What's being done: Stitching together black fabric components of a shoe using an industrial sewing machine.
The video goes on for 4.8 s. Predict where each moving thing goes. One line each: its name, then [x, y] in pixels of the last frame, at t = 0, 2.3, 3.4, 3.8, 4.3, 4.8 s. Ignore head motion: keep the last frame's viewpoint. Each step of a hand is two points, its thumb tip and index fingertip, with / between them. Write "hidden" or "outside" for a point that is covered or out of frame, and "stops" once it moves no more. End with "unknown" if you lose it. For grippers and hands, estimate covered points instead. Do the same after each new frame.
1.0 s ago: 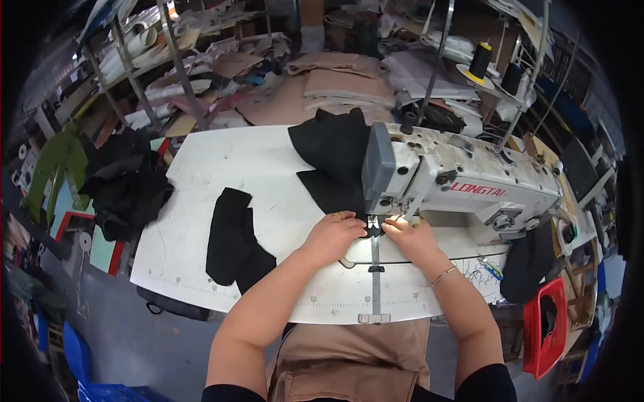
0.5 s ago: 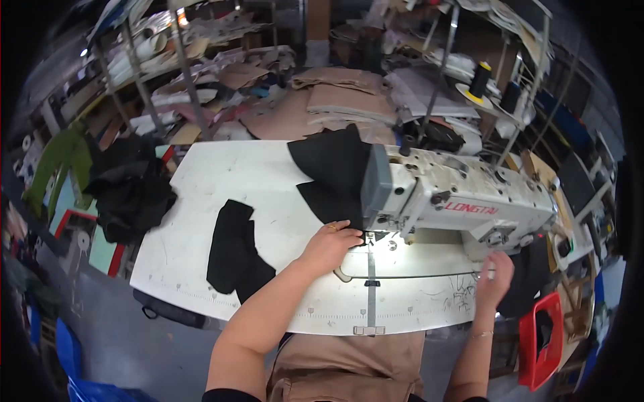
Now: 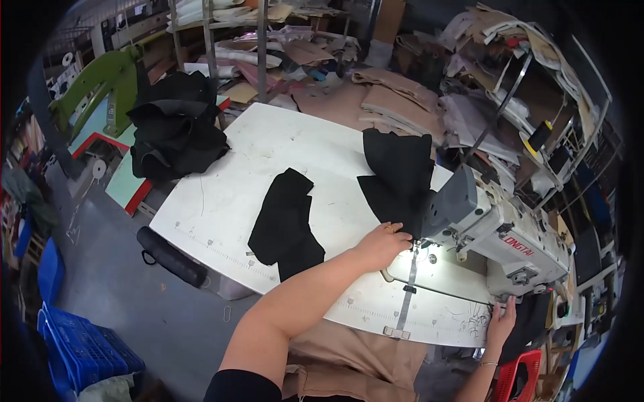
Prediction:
large black fabric shoe panel: hidden hidden [385, 356] [386, 365] [405, 388] [377, 355]
pointed black fabric panel: hidden hidden hidden hidden [435, 391] [552, 291]
small translucent grey plastic piece: hidden hidden hidden hidden outside [525, 305]
left hand: [393, 248]/[407, 245] [393, 349]/[394, 348] [407, 385]/[416, 373] [377, 372]/[383, 361] [354, 370]/[352, 359] [343, 365]/[346, 353]

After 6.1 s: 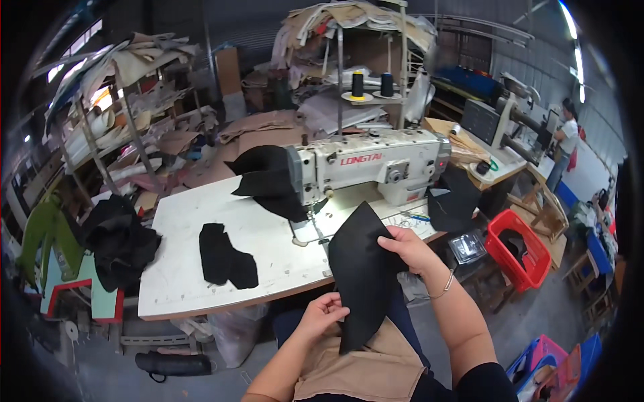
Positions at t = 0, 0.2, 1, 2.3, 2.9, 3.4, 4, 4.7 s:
large black fabric shoe panel: [362, 271] [341, 279] [297, 297] [354, 285] [323, 289] [363, 269] [345, 253] [346, 253]
narrow curved black fabric piece: [213, 253] [213, 253] [213, 253] [217, 263] [214, 267] [204, 324] [304, 253] [310, 254]
left hand: [348, 309]/[347, 298] [334, 324]/[325, 313] [266, 302]/[258, 304] [207, 243]/[211, 234] [210, 274]/[213, 268] [195, 276]/[191, 268] [304, 234]/[301, 230] [304, 230]/[299, 227]
right hand: [379, 241]/[368, 238] [367, 249]/[354, 243] [312, 288]/[311, 280] [349, 276]/[335, 281] [382, 271]/[354, 275] [369, 266]/[356, 268] [322, 231]/[336, 228] [319, 229]/[331, 225]

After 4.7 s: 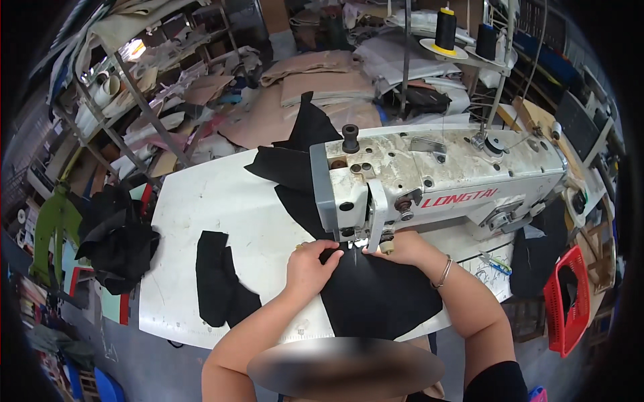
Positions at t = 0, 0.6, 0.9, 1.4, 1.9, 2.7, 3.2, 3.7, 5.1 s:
large black fabric shoe panel: [390, 293] [389, 291] [391, 290] [390, 289] [391, 287] [392, 280] [389, 279] [387, 265] [393, 275]
narrow curved black fabric piece: [340, 293] [340, 294] [341, 294] [341, 293] [341, 293] [347, 291] [333, 276] [336, 274] [339, 295]
left hand: [339, 253]/[334, 245] [342, 253]/[336, 245] [342, 253]/[336, 244] [341, 252]/[336, 243] [342, 250]/[335, 241] [339, 248]/[336, 234] [374, 349]/[379, 313] [341, 306]/[342, 294] [354, 310]/[315, 271]
right hand: [361, 252]/[380, 239] [366, 250]/[373, 237] [368, 252]/[374, 237] [369, 250]/[376, 237] [371, 252]/[373, 234] [501, 238]/[506, 236] [445, 299]/[455, 274] [413, 288]/[401, 280] [376, 325]/[365, 311]

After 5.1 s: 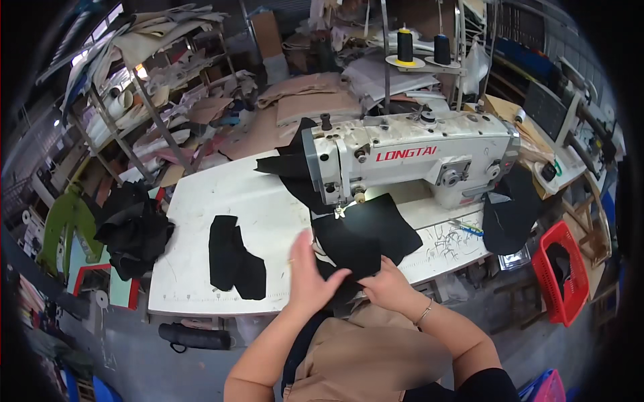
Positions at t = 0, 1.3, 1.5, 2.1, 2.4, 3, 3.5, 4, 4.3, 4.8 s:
large black fabric shoe panel: [372, 236] [374, 244] [375, 242] [369, 237] [367, 232] [359, 230] stops
narrow curved black fabric piece: [328, 246] [325, 246] [327, 248] [325, 237] [322, 229] [321, 226] stops
left hand: [343, 270]/[308, 230] [332, 289]/[343, 278] [334, 292]/[346, 282] [329, 271]/[341, 263] [326, 258]/[337, 252] [324, 255]/[332, 242] [324, 256]/[336, 241] [326, 249]/[338, 241] [329, 262]/[341, 252] [328, 255]/[340, 245]
right hand: [364, 288]/[353, 272] [367, 302]/[354, 288] [368, 301]/[355, 289] [365, 282]/[347, 270] [359, 269]/[344, 261] [367, 268]/[360, 260] [370, 267]/[362, 255] [361, 274]/[353, 264] [366, 275]/[358, 263] [362, 265]/[354, 255]

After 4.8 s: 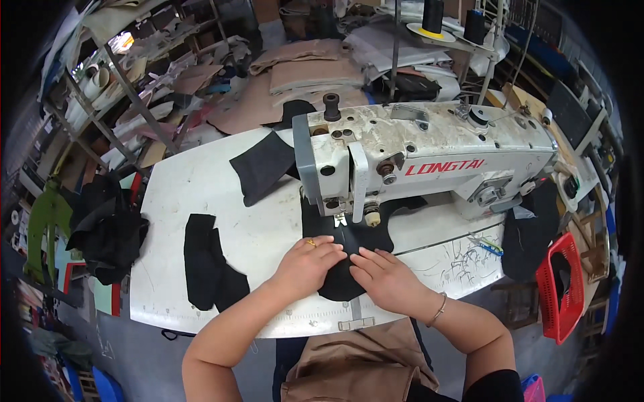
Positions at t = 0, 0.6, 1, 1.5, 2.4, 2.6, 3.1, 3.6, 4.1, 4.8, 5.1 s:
large black fabric shoe panel: [367, 233] [353, 229] [347, 232] [344, 235] [348, 230] [360, 230] [346, 232] [342, 231] [330, 219] stops
narrow curved black fabric piece: [319, 224] [315, 209] [311, 200] [307, 199] [312, 199] [301, 199] [291, 204] stops
left hand: [327, 264]/[341, 255] [322, 241]/[334, 235] [322, 234]/[332, 228] [323, 233]/[333, 224] [303, 227]/[317, 213] [316, 250]/[328, 244] [319, 236]/[321, 226] [318, 236]/[319, 228] [323, 242]/[324, 230] [324, 247]/[337, 235] [316, 247]/[334, 227]
right hand: [366, 282]/[358, 270] [360, 259]/[355, 250] [363, 248]/[362, 243] [364, 236]/[365, 233] [387, 199]/[385, 185] [384, 187]/[384, 170] [369, 254]/[350, 241] [362, 245]/[352, 238] [359, 233]/[359, 225] [359, 233]/[356, 225] [360, 229]/[356, 219]

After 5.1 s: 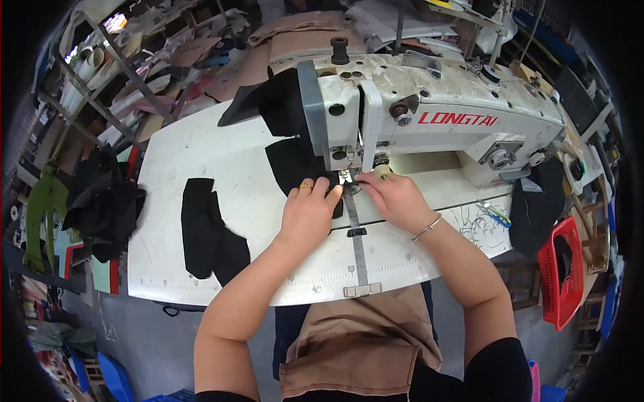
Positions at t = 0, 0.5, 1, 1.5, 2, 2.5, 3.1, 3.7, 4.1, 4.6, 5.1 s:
large black fabric shoe panel: [335, 183] [349, 187] [343, 188] [347, 189] [343, 187] [337, 181] [320, 151] [324, 142] [306, 151] [302, 168] [302, 168]
narrow curved black fabric piece: [292, 166] [297, 170] [296, 172] [296, 170] [294, 167] [294, 162] [290, 154] [291, 153] [281, 147] [281, 152] hidden
small translucent grey plastic piece: [530, 186] [530, 186] [530, 186] [530, 186] [530, 186] [530, 186] [530, 186] [530, 186] [530, 186] [530, 186] [555, 197]
left hand: [320, 210]/[338, 189] [336, 221]/[343, 210] [337, 222]/[346, 210] [335, 224]/[345, 217] [335, 221]/[342, 212] [330, 216]/[342, 205] [333, 205]/[343, 190] [338, 204]/[344, 182] [318, 210]/[327, 194] [398, 356]/[409, 350] [403, 350]/[413, 343]
right hand: [366, 191]/[362, 181] [376, 213]/[369, 208] [373, 217]/[364, 210] [373, 216]/[371, 214] [372, 212]/[367, 207] [372, 207]/[364, 199] [465, 194]/[469, 176] [497, 187]/[502, 175] [506, 205]/[516, 189] [525, 209]/[551, 199] [556, 184]/[556, 190]

